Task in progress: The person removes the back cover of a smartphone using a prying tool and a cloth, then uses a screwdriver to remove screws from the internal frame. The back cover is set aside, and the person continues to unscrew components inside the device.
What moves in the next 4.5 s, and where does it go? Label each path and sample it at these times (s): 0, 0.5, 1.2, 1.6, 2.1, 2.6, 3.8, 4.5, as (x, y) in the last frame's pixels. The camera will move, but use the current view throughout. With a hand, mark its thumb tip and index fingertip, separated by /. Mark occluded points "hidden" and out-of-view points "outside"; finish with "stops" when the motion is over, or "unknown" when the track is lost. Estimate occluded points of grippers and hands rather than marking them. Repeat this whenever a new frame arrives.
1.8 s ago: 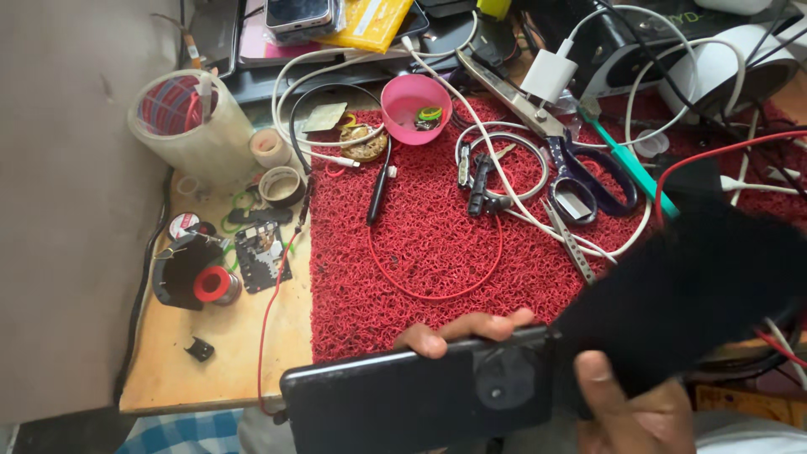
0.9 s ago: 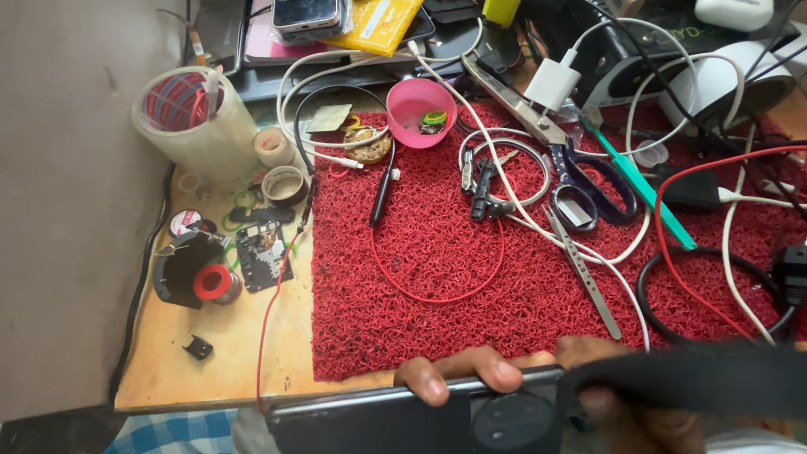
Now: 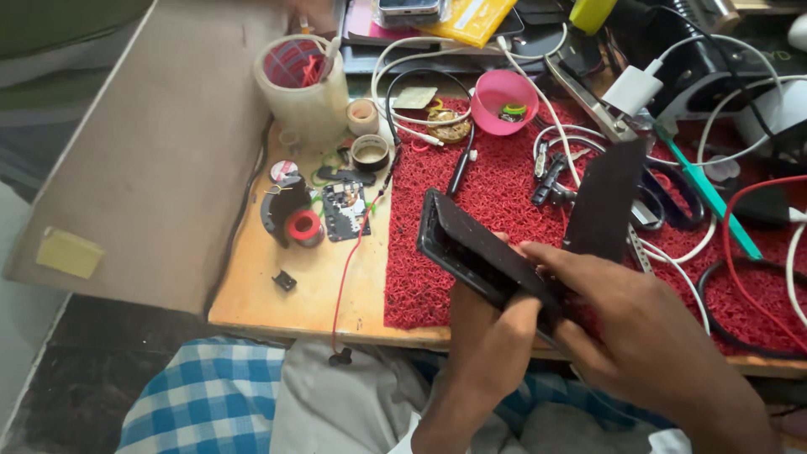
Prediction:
black smartphone: (494, 275) (492, 265) (480, 261) (481, 260) (481, 264) (482, 271) (485, 267) (483, 263)
black phone back cover: (498, 259) (501, 243) (509, 227) (521, 221) (525, 216) (543, 218) (578, 218) (556, 231)
thin black prying sheet: (605, 204) (603, 185) (603, 177) (608, 174) (614, 175) (618, 177) (639, 187) (616, 195)
left hand: (537, 283)/(542, 261) (531, 275)/(543, 274) (524, 275)/(536, 271) (522, 278)/(532, 275) (508, 269)/(521, 256) (478, 250)/(514, 235) (476, 253)/(512, 241) (452, 231)/(484, 204)
right hand: (557, 320)/(535, 244) (554, 281)/(529, 239) (558, 269)/(534, 244) (562, 264)/(546, 252) (571, 272)/(543, 250) (580, 271)/(556, 271) (612, 255)/(578, 256) (590, 253)/(544, 237)

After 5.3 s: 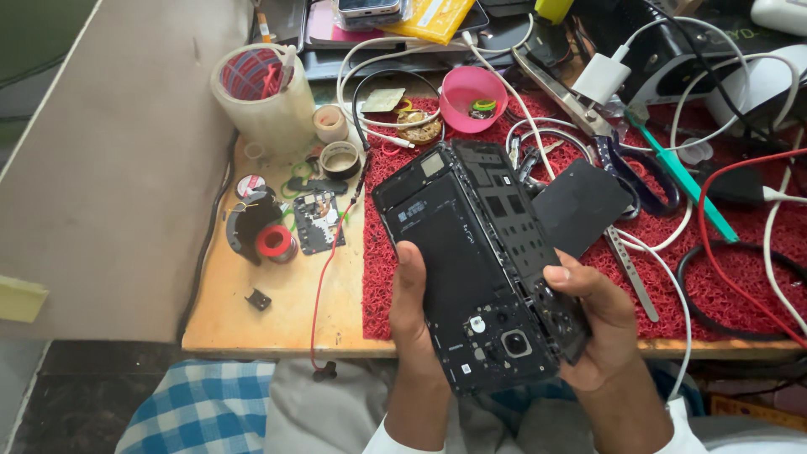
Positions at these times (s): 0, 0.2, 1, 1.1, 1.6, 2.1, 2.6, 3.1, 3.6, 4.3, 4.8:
black smartphone: (462, 267) (460, 264) (416, 264) (392, 258) (417, 272) (433, 272) (423, 263) (382, 266) (412, 302) (449, 289) (463, 280)
black phone back cover: (523, 246) (518, 244) (622, 219) (666, 205) outside outside outside stops
thin black prying sheet: (577, 209) (577, 209) (577, 209) (577, 209) (577, 209) (577, 209) (577, 209) (604, 250) (741, 161) (544, 64) (544, 64)
left hand: (400, 247)/(453, 212) (379, 244)/(451, 212) (345, 233)/(407, 222) (324, 233)/(390, 223) (344, 241)/(398, 225) (353, 242)/(408, 258) (331, 246)/(402, 233) (348, 296)/(379, 278) (376, 341)/(399, 314) (430, 324)/(447, 315) (441, 325)/(464, 345)
right hand: (556, 269)/(506, 257) (552, 269)/(502, 279) (673, 247)/(627, 241) (699, 232)/(659, 222) (660, 0)/(656, 3) outside (476, 306)/(491, 229) (558, 328)/(568, 276) outside outside unknown

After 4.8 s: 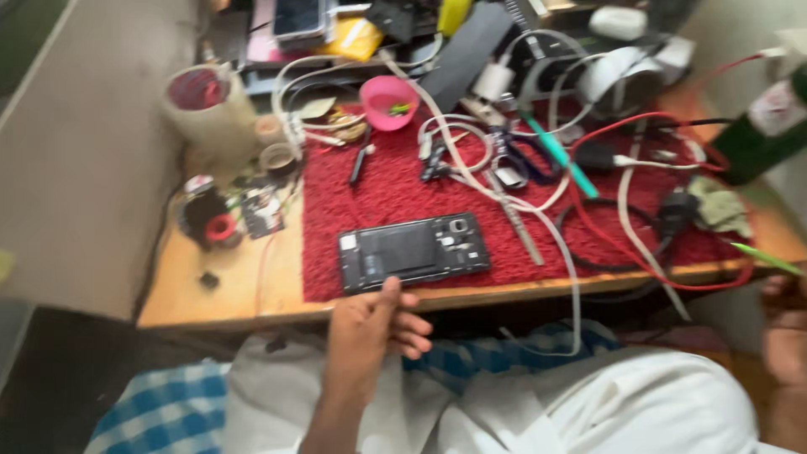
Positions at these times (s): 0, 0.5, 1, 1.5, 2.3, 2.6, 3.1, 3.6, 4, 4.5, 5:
black smartphone: (412, 252) (434, 242) (434, 242) (434, 242) (434, 239) (434, 236) (434, 238) (439, 234) (439, 230) (418, 221) (417, 228)
green screwdriver: (726, 249) (643, 227) (533, 223) (511, 235) (514, 244) (523, 232) (505, 221) (536, 228) (543, 219) (552, 222) (553, 225)
left hand: (391, 284)/(413, 303) (437, 276)/(423, 207) (394, 235)/(393, 190) (370, 207)/(385, 191) (438, 279)/(426, 185) (440, 275)/(425, 186) (442, 278)/(427, 197) (445, 276)/(431, 201) (451, 274)/(438, 207) (456, 259)/(439, 192) (396, 212)/(387, 183)

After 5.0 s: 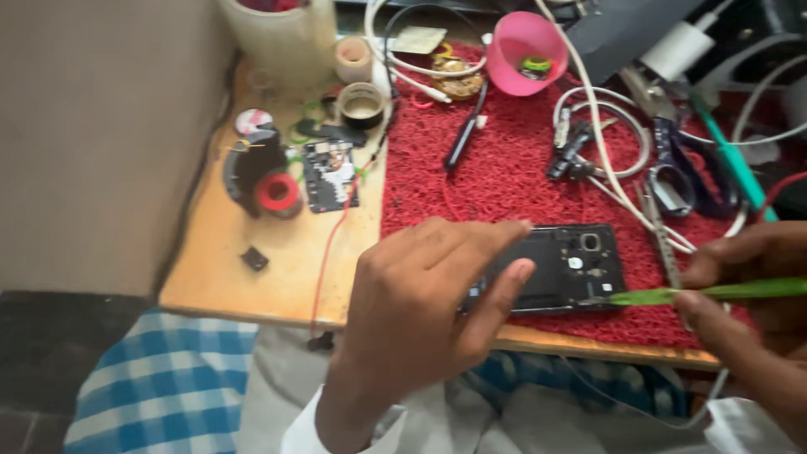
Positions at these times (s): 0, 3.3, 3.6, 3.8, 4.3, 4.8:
green screwdriver: (700, 294) hidden (674, 303) (705, 285) (693, 296) (685, 304)
curved black magnet piece: (250, 170) (295, 180) (315, 192) (263, 176) (303, 186) (317, 182)
left hand: (528, 269)/(521, 218) (295, 209)/(258, 151) (342, 217)/(268, 113) (306, 203)/(234, 106) (332, 210)/(280, 134) (565, 316)/(575, 260)

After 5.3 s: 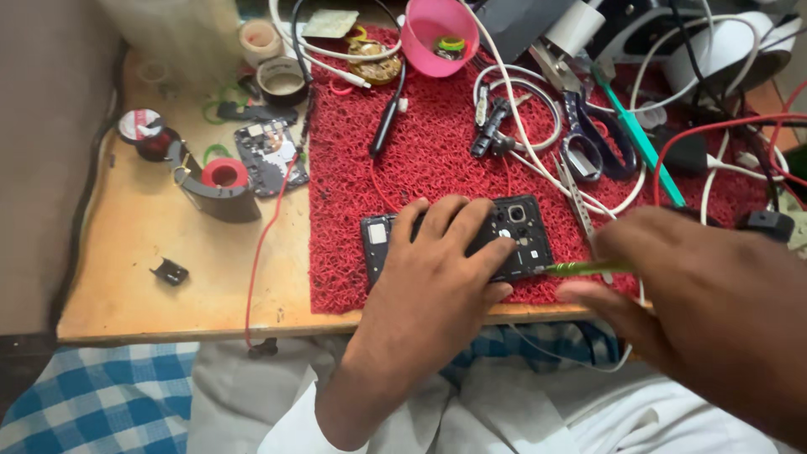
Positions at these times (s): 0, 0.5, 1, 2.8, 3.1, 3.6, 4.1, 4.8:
black smartphone: (456, 246) (457, 243) (455, 243) (412, 255) (435, 232) (440, 236) stops
green screwdriver: (590, 267) (585, 263) (603, 259) (600, 243) (622, 249) (621, 254) (582, 257) (606, 250)
left hand: (507, 295)/(506, 245) (502, 294)/(504, 247) (499, 294)/(506, 245) (238, 252)/(200, 234) (464, 300)/(457, 231) (465, 296)/(466, 246) (468, 294)/(472, 247) (469, 296)/(473, 247)
right hand: (589, 283)/(618, 275) (591, 280)/(591, 247) (591, 270)/(594, 231) (585, 226)/(598, 201) (605, 245)/(613, 214) (600, 244)/(607, 221) (590, 258)/(591, 253) (614, 261)/(588, 242)

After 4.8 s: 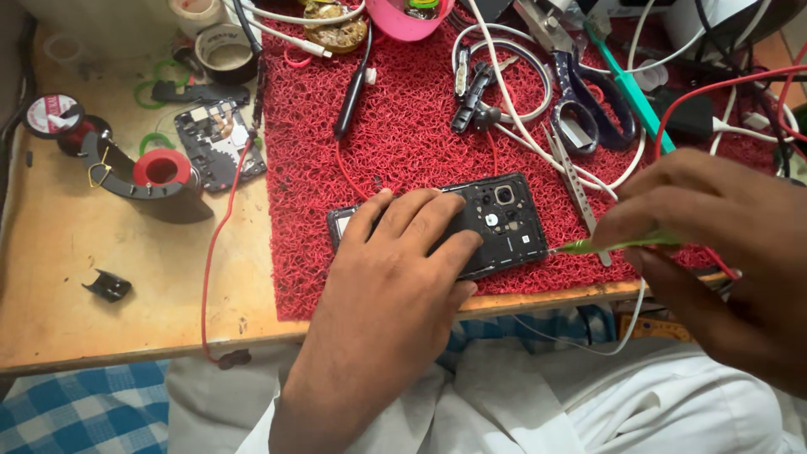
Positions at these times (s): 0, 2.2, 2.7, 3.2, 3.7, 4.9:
black smartphone: (439, 233) (428, 275) (428, 275) (428, 275) (457, 229) (458, 232)
green screwdriver: (618, 242) hidden hidden hidden (656, 231) (632, 220)
curved black magnet piece: (141, 189) (141, 189) (163, 214) (156, 196) stops
left hand: (469, 294)/(472, 241) (439, 287)/(421, 288) (151, 237)/(138, 233) (202, 259)/(162, 241) (497, 291)/(485, 227) (494, 288)/(467, 202)

